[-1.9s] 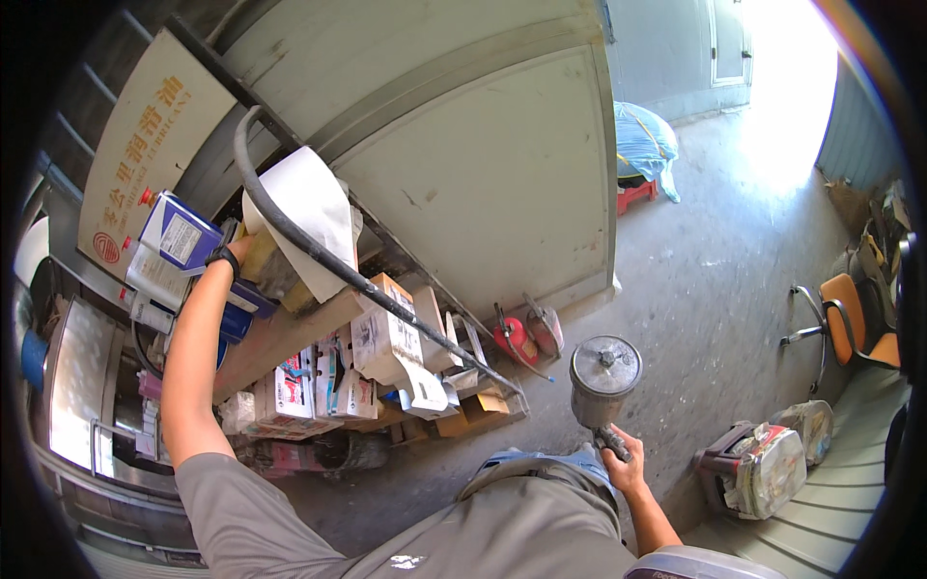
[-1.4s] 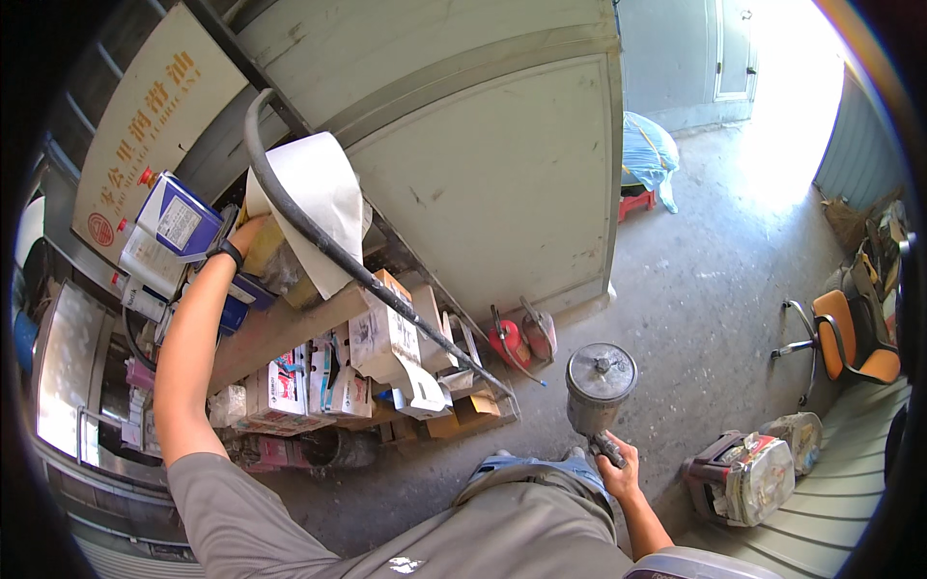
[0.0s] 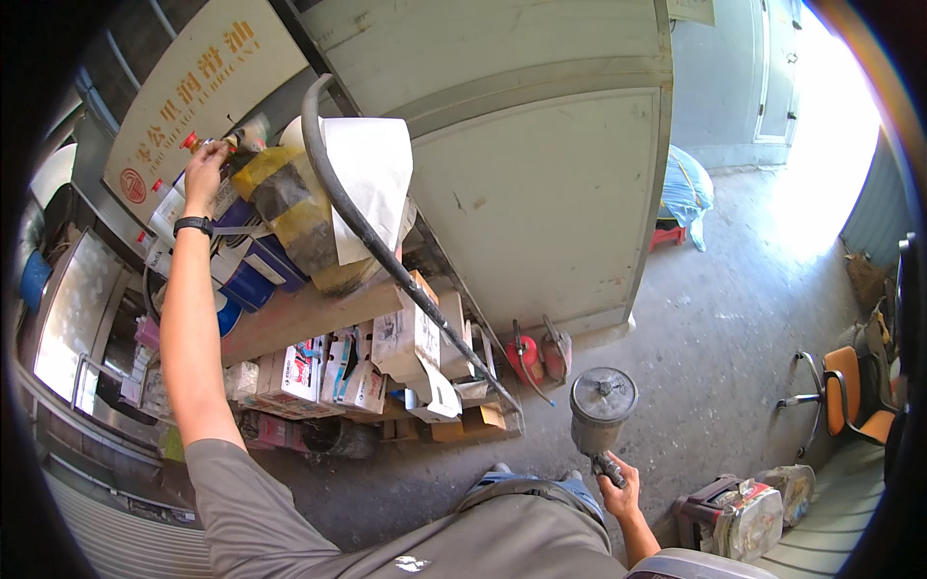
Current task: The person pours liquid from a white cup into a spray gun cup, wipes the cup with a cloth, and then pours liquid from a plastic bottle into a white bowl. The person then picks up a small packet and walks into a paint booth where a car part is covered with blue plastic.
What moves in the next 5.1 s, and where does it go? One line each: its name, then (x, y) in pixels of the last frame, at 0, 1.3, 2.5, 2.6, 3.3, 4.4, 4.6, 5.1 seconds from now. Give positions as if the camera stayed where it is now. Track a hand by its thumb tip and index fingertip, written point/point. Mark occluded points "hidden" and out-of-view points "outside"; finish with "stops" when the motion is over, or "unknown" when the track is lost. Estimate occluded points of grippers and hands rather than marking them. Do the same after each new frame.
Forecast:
paint spray gun with grey cup: (601, 421) (756, 383) (848, 203) (848, 199) (838, 149) (833, 128) (827, 123) (824, 120)
small red and green printed packet: (240, 140) (709, 317) (749, 222) (766, 209) (834, 154) (829, 132) stops
grey metal booth door: (779, 72) (779, 72) (779, 72) (779, 72) (779, 72) (770, 39) (768, 44) (774, 75)
left hand: (223, 145)/(225, 144) (703, 305)/(708, 294) (752, 226)/(740, 224) (770, 209)/(761, 208) (827, 148)/(826, 148) (788, 57)/(780, 57) (797, 68)/(791, 65) (856, 126)/(858, 124)
right hand: (600, 480)/(605, 455) (732, 417)/(737, 408) (841, 211)/(844, 211) (840, 203)/(845, 205) (839, 157)/(842, 157) (834, 135)/(835, 135) (832, 132)/(831, 130) (833, 132)/(828, 129)

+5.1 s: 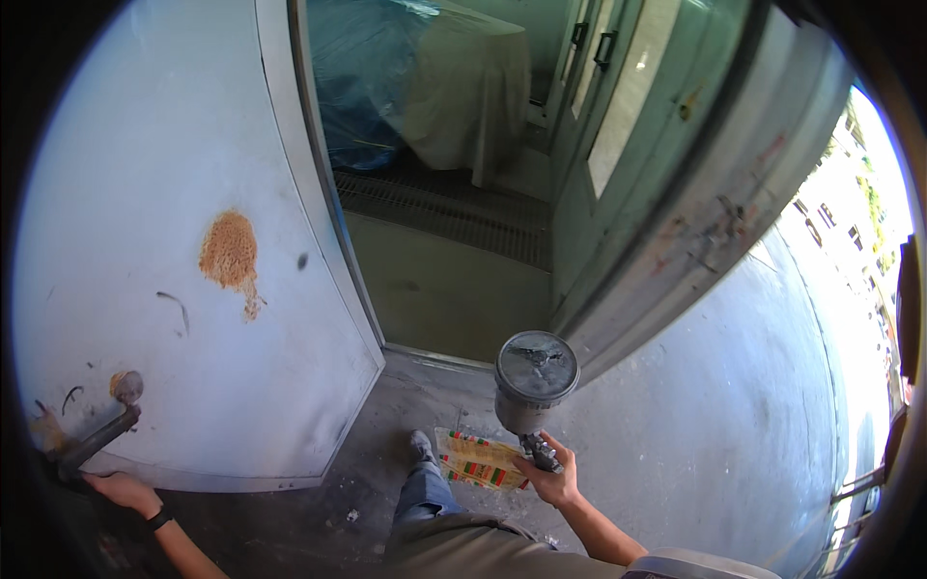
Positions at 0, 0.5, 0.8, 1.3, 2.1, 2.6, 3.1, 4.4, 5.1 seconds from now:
paint spray gun with grey cup: (533, 395) (578, 440) (566, 423) (477, 418) hidden hidden (56, 184) (115, 165) (121, 183)
small red and green printed packet: (481, 460) (487, 461) (477, 447) (468, 477) (174, 493) (153, 502) (125, 300) (109, 198) (115, 198)
grey metal booth door: (188, 268) (134, 341) (122, 451) outside hidden hidden hidden hidden hidden
right hand: (512, 459)/(531, 431) (526, 457)/(538, 417) (515, 439)/(523, 400) (506, 461)/(509, 411) (167, 457)/(165, 420) (150, 461)/(150, 421) (133, 278)/(142, 264) (139, 207)/(141, 207) (130, 204)/(133, 205)

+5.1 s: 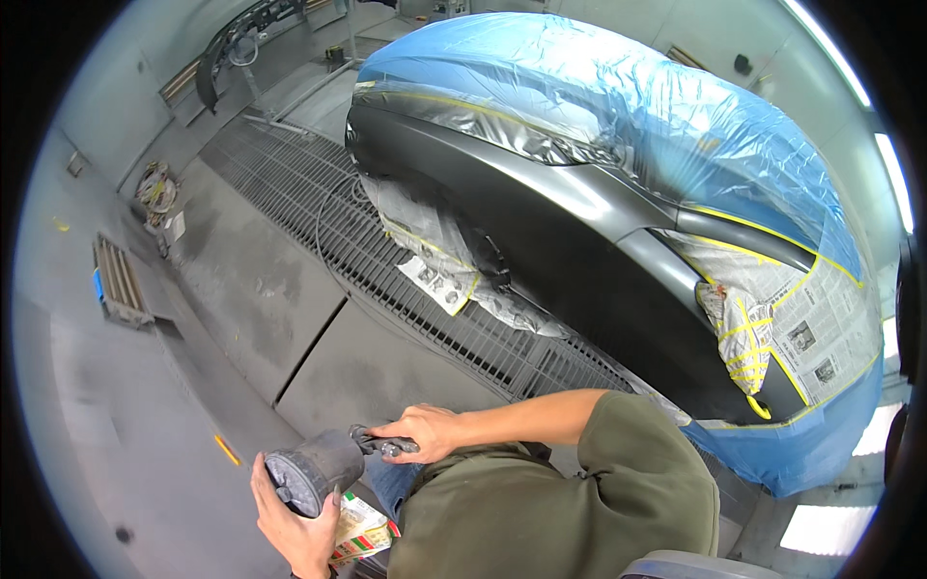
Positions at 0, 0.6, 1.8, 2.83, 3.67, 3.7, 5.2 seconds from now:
paint spray gun with grey cup: (329, 465) (162, 215) (126, 134) (84, 159) stops
small red and green printed packet: (361, 530) (162, 278) (119, 177) (127, 167) (120, 147) (122, 146) (140, 120)
left hand: (326, 497)/(259, 456) (164, 259)/(157, 218) (116, 176)/(112, 177) (118, 177)/(119, 185) (115, 141)/(114, 142) (118, 139)/(117, 138) (142, 116)/(142, 116)
right hand: (388, 461)/(365, 431) (213, 273)/(220, 257) (142, 141)/(145, 145) (91, 169)/(95, 170) (128, 141)/(131, 143) (130, 139)/(133, 140) (146, 110)/(146, 116)

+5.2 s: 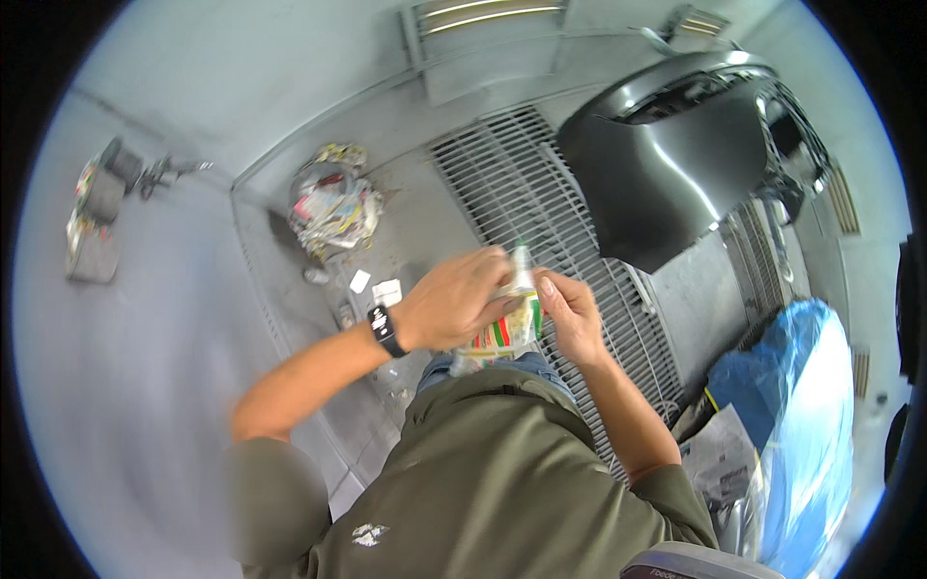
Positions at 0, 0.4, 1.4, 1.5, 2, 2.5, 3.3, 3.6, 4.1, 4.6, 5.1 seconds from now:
small red and green printed packet: (503, 318) (468, 314) (490, 321) (489, 338) (489, 331) (503, 302) (347, 249) (315, 211) (323, 176) stops
folded yellow tack cloth: hidden hidden hidden hidden hidden (555, 305) (505, 297) (454, 287) (436, 268) (504, 314) (542, 349)
left hand: (513, 302)/(501, 282) (487, 304)/(485, 287) (489, 322)/(467, 310) (495, 339)/(478, 326) (435, 281)/(437, 305) (454, 256)/(446, 283) (334, 267)/(331, 268) (307, 235)/(305, 242) (392, 294)/(411, 287) (382, 302)/(384, 299) (450, 318)/(448, 310)
right hand: (536, 285)/(518, 290) (473, 312)/(489, 291) (513, 325)/(515, 296) (508, 328)/(514, 306) (521, 329)/(524, 310) (564, 305)/(564, 308) (528, 291)/(533, 268) (476, 277)/(482, 259) (462, 268)/(466, 250) (526, 323)/(531, 303) (560, 365)/(568, 348)

